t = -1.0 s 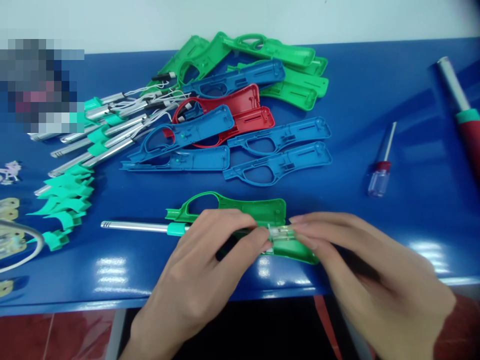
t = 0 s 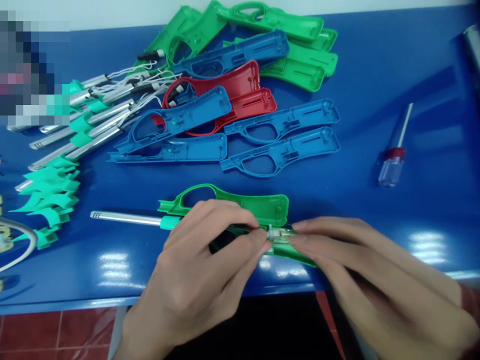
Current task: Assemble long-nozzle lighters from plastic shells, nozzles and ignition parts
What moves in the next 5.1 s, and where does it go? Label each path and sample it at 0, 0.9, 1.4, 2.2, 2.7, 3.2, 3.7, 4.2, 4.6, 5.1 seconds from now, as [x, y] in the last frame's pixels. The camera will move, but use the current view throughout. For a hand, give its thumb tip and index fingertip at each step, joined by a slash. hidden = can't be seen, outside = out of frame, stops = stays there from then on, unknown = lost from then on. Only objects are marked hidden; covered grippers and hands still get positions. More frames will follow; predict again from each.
left hand: [255, 239]/[265, 246] [258, 253]/[274, 247] [261, 250]/[269, 247] [260, 251]/[265, 249] [260, 249]/[268, 233] [256, 243]/[264, 230] [233, 235]/[257, 235] [259, 244]/[264, 232] [260, 242]/[264, 229] [259, 243]/[267, 234]
right hand: [319, 249]/[288, 248] [320, 263]/[289, 255] [317, 263]/[290, 253] [285, 282]/[276, 258] [290, 257]/[281, 235] [298, 241]/[279, 222] [287, 251]/[276, 229] [313, 238]/[291, 232] stops

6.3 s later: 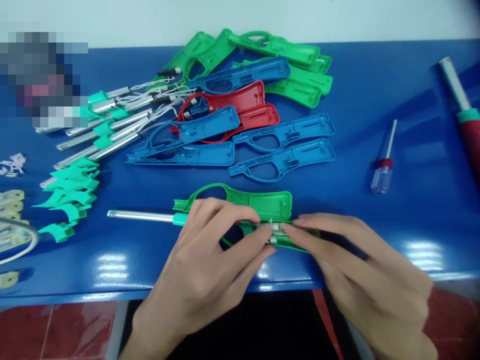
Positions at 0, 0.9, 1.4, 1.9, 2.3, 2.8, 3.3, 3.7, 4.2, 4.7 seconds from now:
left hand: [263, 243]/[272, 234] [262, 238]/[274, 230] [263, 236]/[273, 236] [260, 242]/[271, 238] [261, 240]/[270, 237] [262, 238]/[271, 238] [260, 240]/[270, 235] [226, 239]/[254, 236] [188, 192]/[197, 180] [204, 193]/[210, 196]
right hand: [313, 237]/[290, 234] [313, 236]/[287, 231] [312, 232]/[282, 228] [301, 232]/[287, 220] [283, 191]/[280, 181] [294, 183]/[292, 177] [295, 237]/[282, 233] [308, 234]/[294, 231] [291, 189]/[292, 182] [289, 181]/[295, 177]

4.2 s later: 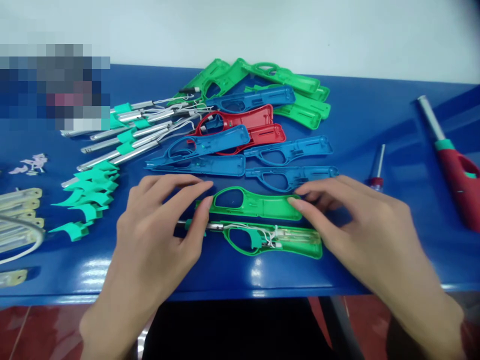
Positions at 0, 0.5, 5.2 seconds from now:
green lighter body with metal nozzle: [261, 239] [261, 239] [263, 250]
green plastic shell half: [253, 205] [252, 203] [271, 247]
left hand: [204, 198]/[212, 187] [218, 200]/[223, 202] [194, 261]/[232, 239]

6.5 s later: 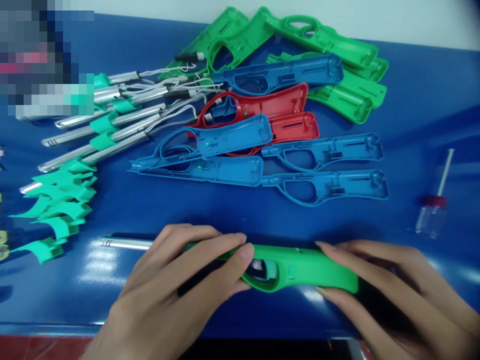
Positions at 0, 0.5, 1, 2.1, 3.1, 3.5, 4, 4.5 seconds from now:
green lighter body with metal nozzle: [276, 272] [277, 271] [275, 269] [272, 260] [273, 244] [279, 252] [284, 253] [285, 256]
green plastic shell half: [286, 266] [286, 266] [284, 264] [279, 255] [282, 240] [287, 249] [294, 249] [297, 252]
left hand: [247, 299]/[254, 260] [229, 279]/[245, 255] [226, 278]/[245, 253] [254, 271]/[254, 248] [251, 255]/[256, 232] [248, 254]/[251, 231] [250, 260]/[252, 227] [250, 268]/[255, 232]
right hand: [339, 276]/[329, 248] [336, 278]/[326, 249] [330, 275]/[318, 246] [315, 268]/[312, 235] [308, 243]/[309, 220] [322, 264]/[316, 228] [340, 277]/[344, 227] [337, 270]/[331, 240]

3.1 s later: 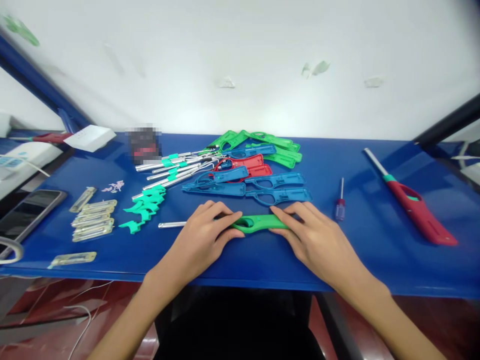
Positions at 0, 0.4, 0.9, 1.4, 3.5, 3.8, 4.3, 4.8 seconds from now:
green plastic shell half: [258, 222] [261, 226] [263, 223] [265, 225] [263, 227] stops
left hand: [241, 229]/[243, 216] [240, 232]/[241, 217] [241, 233]/[242, 216] [240, 230]/[243, 218] [221, 228]/[229, 224] [224, 227]/[230, 224] [225, 225]/[224, 223] [225, 225]/[227, 229]
right hand: [275, 227]/[271, 211] [281, 234]/[273, 212] [285, 233]/[284, 207] [285, 231]/[283, 219] [288, 242]/[283, 223] [290, 242]/[283, 225] [288, 239]/[284, 217] [289, 241]/[283, 222]

